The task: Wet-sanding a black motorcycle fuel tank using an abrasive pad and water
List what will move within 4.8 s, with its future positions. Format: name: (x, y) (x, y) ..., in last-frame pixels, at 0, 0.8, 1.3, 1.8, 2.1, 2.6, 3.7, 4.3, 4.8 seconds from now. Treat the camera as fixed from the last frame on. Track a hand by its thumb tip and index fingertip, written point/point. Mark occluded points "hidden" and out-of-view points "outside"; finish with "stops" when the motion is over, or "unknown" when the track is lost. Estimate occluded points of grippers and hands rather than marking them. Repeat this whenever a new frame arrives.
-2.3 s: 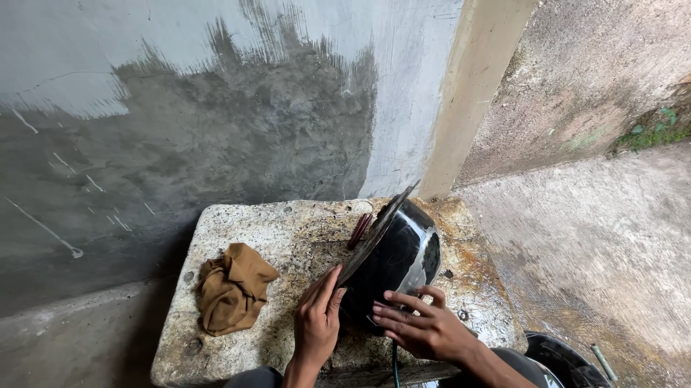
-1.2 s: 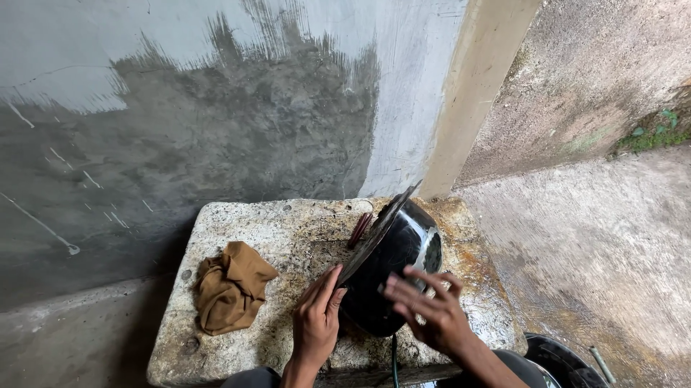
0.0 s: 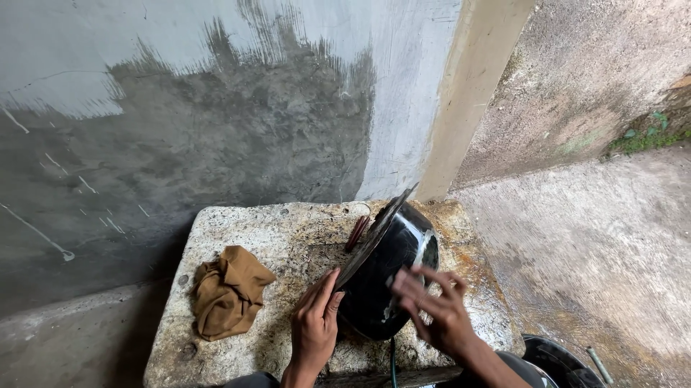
small grey abrasive pad: (393, 282) (393, 279) (390, 281) (393, 277) (374, 315) (372, 319) (389, 286) (404, 261) (389, 282)
right hand: (404, 300)/(395, 287) (403, 296)/(397, 285) (401, 297)/(393, 286) (402, 295)/(397, 284) (389, 324)/(378, 311) (387, 327)/(377, 316) (401, 303)/(393, 292) (409, 286)/(404, 269) (389, 313)/(390, 281)

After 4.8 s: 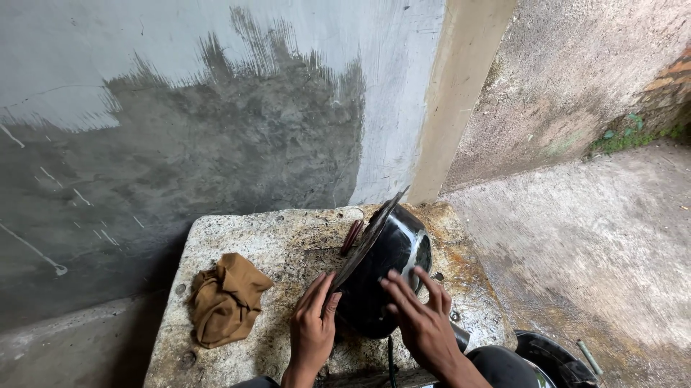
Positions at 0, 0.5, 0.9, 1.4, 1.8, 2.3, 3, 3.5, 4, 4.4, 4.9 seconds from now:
small grey abrasive pad: (384, 280) (377, 287) (374, 303) (370, 303) (374, 283) (375, 284) (375, 289) (373, 290) (373, 289) (376, 308) (374, 310)
right hand: (386, 310)/(385, 279) (369, 320)/(381, 289) (365, 332)/(376, 301) (363, 333)/(371, 302) (365, 318)/(377, 288) (366, 318)/(377, 287) (365, 322)/(376, 292) (364, 324)/(375, 294) (365, 322)/(375, 292) (367, 336)/(378, 308) (367, 337)/(375, 310)

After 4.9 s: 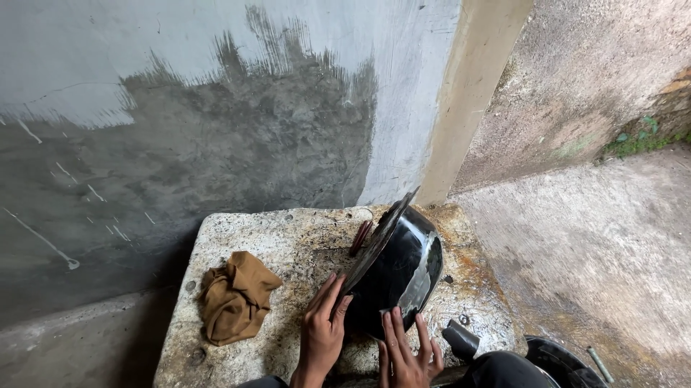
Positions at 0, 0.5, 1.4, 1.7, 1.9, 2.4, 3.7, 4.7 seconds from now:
small grey abrasive pad: (385, 313) (388, 309) (391, 282) (396, 278) (396, 280) (400, 281) (401, 291) (404, 284)
right hand: (377, 339)/(386, 312) (377, 337)/(388, 309) (380, 317)/(392, 288) (384, 312)/(398, 283) (384, 314)/(397, 285) (387, 316)/(402, 287) (388, 324)/(402, 295) (391, 318)/(405, 288)

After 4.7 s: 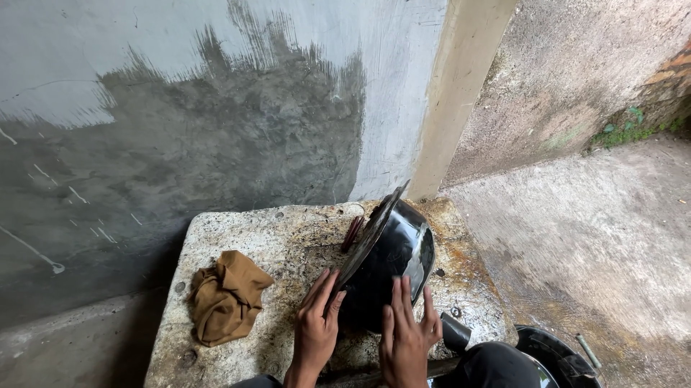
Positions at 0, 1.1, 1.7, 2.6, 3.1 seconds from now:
right hand: (383, 314)/(397, 284) (376, 297)/(403, 265) (367, 312)/(394, 278) (385, 267)/(400, 237) (383, 259)/(396, 231)

